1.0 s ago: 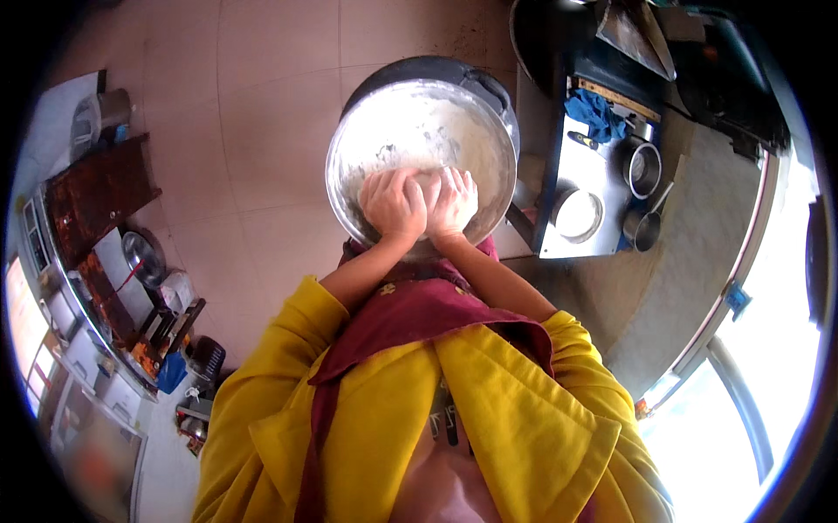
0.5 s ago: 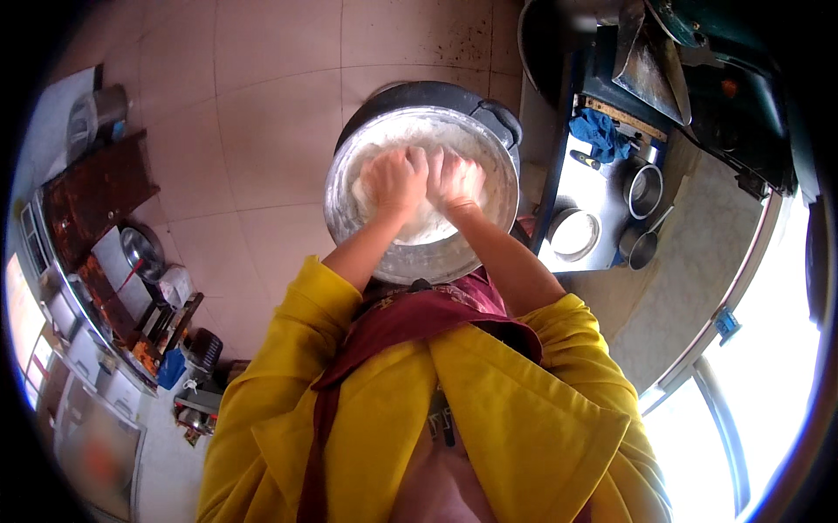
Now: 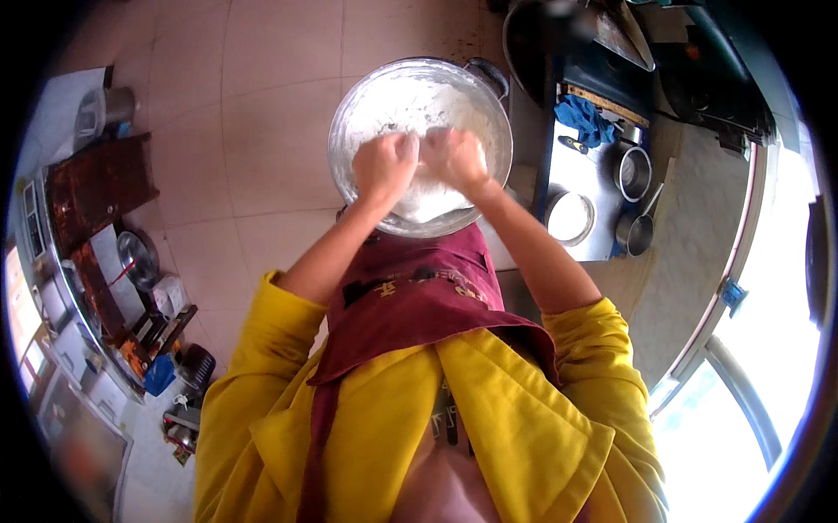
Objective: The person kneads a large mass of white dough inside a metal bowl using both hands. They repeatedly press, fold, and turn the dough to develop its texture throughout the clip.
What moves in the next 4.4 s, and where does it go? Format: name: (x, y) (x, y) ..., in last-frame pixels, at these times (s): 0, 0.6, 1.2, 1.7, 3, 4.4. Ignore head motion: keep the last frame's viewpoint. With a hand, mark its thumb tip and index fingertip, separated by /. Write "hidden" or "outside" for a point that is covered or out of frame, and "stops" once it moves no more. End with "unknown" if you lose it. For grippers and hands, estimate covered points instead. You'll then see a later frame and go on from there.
white dough: (423, 186) (418, 180) (418, 162) (423, 167) (423, 164) (427, 172)
large metal mixing bowl: (420, 148) (419, 175) (426, 155) stops
left hand: (414, 136)/(407, 148) (409, 147)/(407, 155) (440, 116)/(429, 117) (367, 115)/(396, 132) (406, 109)/(404, 117) (410, 118)/(403, 135)
right hand: (413, 145)/(426, 146) (424, 147)/(426, 151) (446, 121)/(447, 128) (426, 104)/(419, 106) (430, 116)/(434, 124) (429, 118)/(433, 133)

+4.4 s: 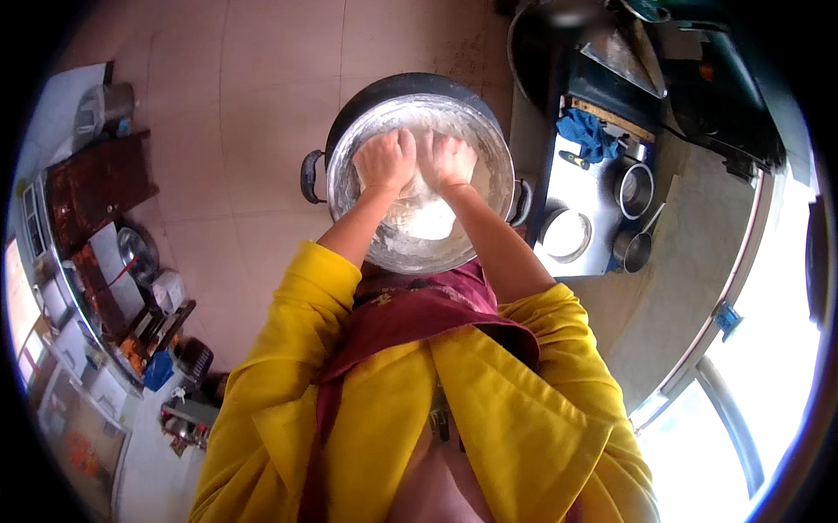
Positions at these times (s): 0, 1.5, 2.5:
large metal mixing bowl: (420, 183) (421, 183) (417, 202)
left hand: (404, 139)/(398, 155) (414, 144)/(407, 156) (412, 156)/(408, 163)
right hand: (424, 139)/(429, 153) (426, 146)/(430, 154) (425, 160)/(428, 170)

